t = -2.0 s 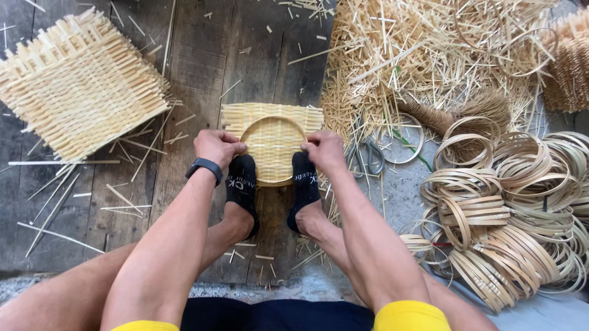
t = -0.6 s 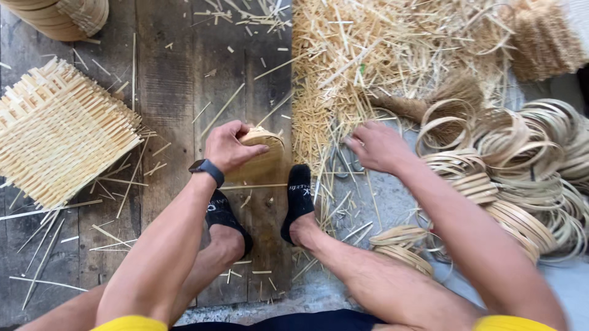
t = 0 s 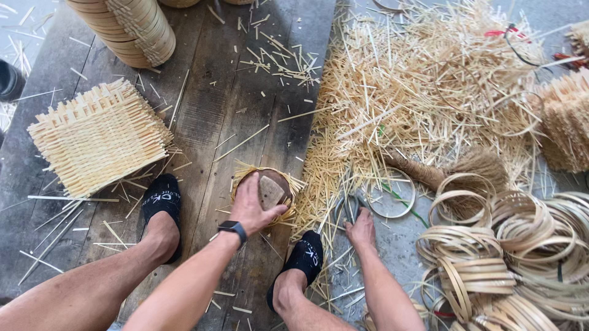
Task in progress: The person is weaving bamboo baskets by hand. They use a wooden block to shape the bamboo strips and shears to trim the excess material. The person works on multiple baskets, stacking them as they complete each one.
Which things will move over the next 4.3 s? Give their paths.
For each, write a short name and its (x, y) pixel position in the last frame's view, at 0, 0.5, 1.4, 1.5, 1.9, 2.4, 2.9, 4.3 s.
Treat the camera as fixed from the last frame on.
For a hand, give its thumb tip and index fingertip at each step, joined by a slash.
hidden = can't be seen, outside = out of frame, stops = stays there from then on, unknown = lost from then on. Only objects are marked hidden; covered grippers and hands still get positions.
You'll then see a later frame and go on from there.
round wooden shaping block: (269, 190) (279, 183) (283, 189) (284, 191) (281, 187) (283, 189) (282, 195) (275, 195)
metal shears: (348, 200) (355, 231) (324, 195) (330, 201) (331, 202) (331, 197) (327, 196) (322, 198)
woven bamboo basket piece: (265, 193) (276, 185) (280, 190) (280, 189) (277, 187) (279, 189) (278, 193) (271, 194)
left hand: (279, 208)/(254, 172) (282, 202)/(285, 162) (288, 211)/(290, 176) (285, 214)/(292, 179) (286, 213)/(284, 171) (286, 209)/(280, 168) (272, 213)/(292, 178) (287, 214)/(274, 172)
right hand: (347, 220)/(361, 207) (342, 230)/(352, 239) (337, 208)/(345, 203) (337, 207)/(343, 206) (339, 207)/(345, 208) (334, 205)/(345, 205) (331, 212)/(347, 202) (330, 204)/(339, 200)

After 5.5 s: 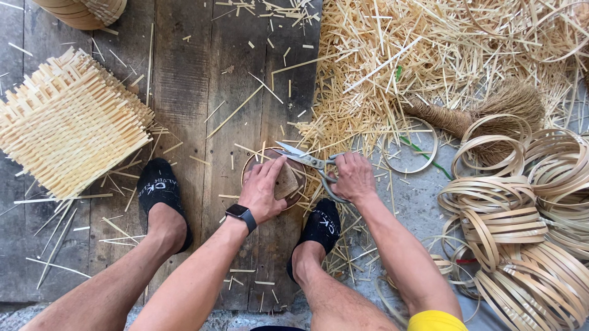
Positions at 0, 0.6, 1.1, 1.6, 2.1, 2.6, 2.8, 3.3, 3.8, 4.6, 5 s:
round wooden shaping block: (279, 178) (279, 187) (281, 183) (281, 183) (279, 177) (294, 175) (292, 185) (316, 194) (312, 213) (271, 178) (257, 180)
metal shears: (318, 164) (348, 159) stops
woven bamboo basket piece: (274, 179) (277, 184) (279, 182) (280, 183) (278, 177) (283, 178) (270, 175) (244, 168) (162, 30) stops
woven bamboo basket piece: (70, 122) (70, 122) (70, 122) (70, 122) (70, 122) (70, 122) (70, 122) (70, 122) (70, 122) (39, 120) (10, 121)
left hand: (282, 203)/(282, 156) (274, 155)/(269, 150) (266, 140)/(259, 140) (254, 175)/(250, 174) (260, 189)/(266, 190) (284, 168)/(282, 158) (256, 153)/(261, 151) (270, 189)/(270, 170) (172, 72)/(185, 64) (91, 162)/(60, 124) (5, 143)/(17, 142)
right hand: (334, 171)/(343, 165) (315, 181)/(319, 172) (305, 178)/(308, 179) (308, 186)/(309, 188) (299, 191)/(299, 194) (286, 188)/(298, 175) (300, 195)/(300, 175) (328, 203)/(323, 183) (337, 219)/(324, 210) (293, 194)/(291, 179) (281, 192)/(278, 189)

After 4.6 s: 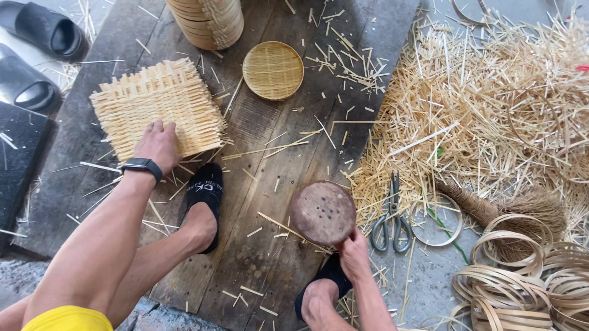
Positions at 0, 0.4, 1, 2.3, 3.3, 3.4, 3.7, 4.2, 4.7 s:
round wooden shaping block: (323, 212) (312, 210) (308, 207) hidden hidden hidden hidden hidden hidden
woven bamboo basket piece: (158, 110) (146, 106) (171, 94) (308, 203) (315, 207) stops
bamboo rim hoop: (435, 221) (435, 221) (435, 221) (435, 221) (359, 247) (352, 272) (349, 267) (330, 195) (322, 194)
left hand: (182, 154)/(174, 118) (140, 122)/(147, 123) (194, 144)/(198, 142) (286, 196)/(271, 177) (367, 232)/(364, 240) (359, 222)/(354, 248) (337, 195)/(328, 246) (293, 180)/(295, 193) (297, 169)/(292, 189)
right hand: (337, 233)/(337, 219) (329, 228)/(325, 224) (352, 228)/(342, 220) (412, 229)/(422, 222) (391, 263)/(399, 252) (366, 267)/(371, 260) (339, 251)/(338, 244) (396, 216)/(372, 220) (374, 214)/(359, 222)

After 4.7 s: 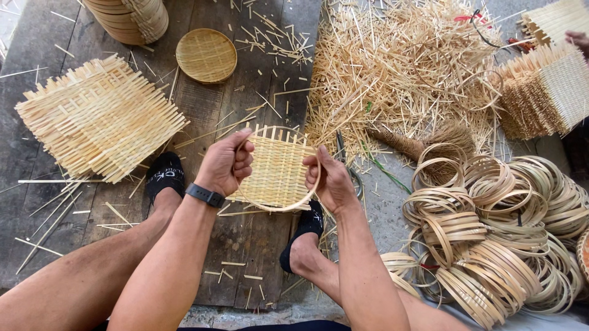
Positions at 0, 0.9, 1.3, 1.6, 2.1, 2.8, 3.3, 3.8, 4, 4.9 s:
round wooden shaping block: hidden hidden hidden hidden hidden hidden hidden (272, 133) (272, 166) (284, 167)
woven bamboo basket piece: (271, 170) (271, 170) (271, 170) (271, 170) (271, 170) (281, 156) (272, 167) (282, 145) (275, 166) (285, 161)
bamboo rim hoop: (278, 168) (270, 178) (271, 178) (271, 174) (273, 174) (279, 181) (271, 189) hidden hidden hidden
left hand: (247, 129)/(246, 145) (243, 164)/(243, 156) (244, 167)/(243, 158) (243, 167)/(243, 158) (245, 163)/(245, 155) (274, 139)/(275, 140) (275, 139)/(273, 143) (277, 162)/(281, 155) (264, 193)/(275, 189) (281, 185)/(285, 143)
right hand: (318, 153)/(309, 166) (300, 174)/(302, 169) (302, 175)/(304, 172) (301, 173)/(304, 171) (301, 172)/(303, 169) (262, 187)/(261, 158) (283, 141)/(281, 156) (369, 161)/(378, 171) (355, 193)/(361, 195) (334, 186)/(331, 190)

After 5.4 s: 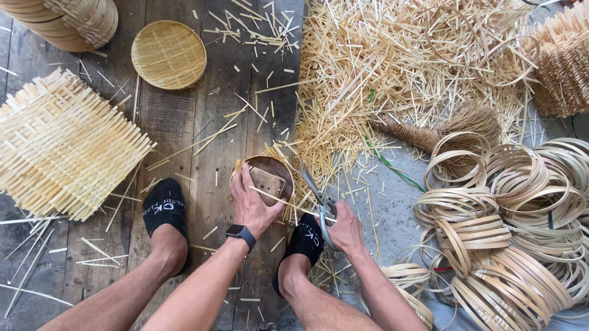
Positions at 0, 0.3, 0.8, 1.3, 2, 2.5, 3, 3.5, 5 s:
round wooden shaping block: (265, 184) (272, 186) (270, 186) (268, 183) (270, 189) (265, 187) (264, 190) (259, 191) (268, 204)
metal shears: (321, 202) (319, 192) (321, 187) (319, 185) (312, 182) (314, 180) (314, 182) (311, 180) (341, 175)
woven bamboo basket piece: (262, 185) (268, 187) (268, 186) (265, 183) (266, 190) (263, 187) (262, 190) (257, 191) (268, 200)
left hand: (281, 202)/(246, 163) (283, 207)/(260, 163) (266, 212)/(278, 165) (281, 203)/(255, 159) (263, 212)/(280, 171) (274, 210)/(274, 172) (263, 218)/(279, 183) (262, 221)/(278, 181) (269, 172)/(264, 168)
right hand: (312, 214)/(329, 210) (327, 201)/(335, 199) (331, 194)/(336, 192) (325, 192)/(336, 187) (326, 189)/(333, 183) (328, 187)/(331, 183) (329, 185)/(333, 186) (327, 184)/(330, 185) (292, 194)/(293, 192)

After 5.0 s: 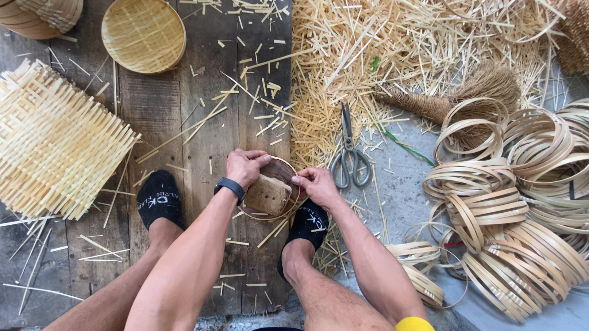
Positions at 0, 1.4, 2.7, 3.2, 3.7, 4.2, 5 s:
round wooden shaping block: (270, 191) (269, 181) (322, 200) (330, 214) (304, 206) (250, 178) hidden
woven bamboo basket piece: (269, 188) (268, 185) (242, 154) (99, 30) (114, 37) stops
woven bamboo mat: (55, 140) (55, 140) (55, 140) (55, 140) (55, 140) (55, 140) (250, 179)
left hand: (268, 158)/(263, 154) (251, 195)/(254, 191) (238, 188)/(251, 173) (128, 78)/(139, 64) (176, 108)/(171, 86) (195, 164)/(183, 144) (261, 227)/(266, 201)
right hand: (294, 180)/(295, 178) (293, 192)/(293, 190) (326, 214)/(332, 194) (335, 224)/(342, 205) (322, 211)/(311, 194) (279, 181)/(272, 180) (286, 181)/(290, 168)

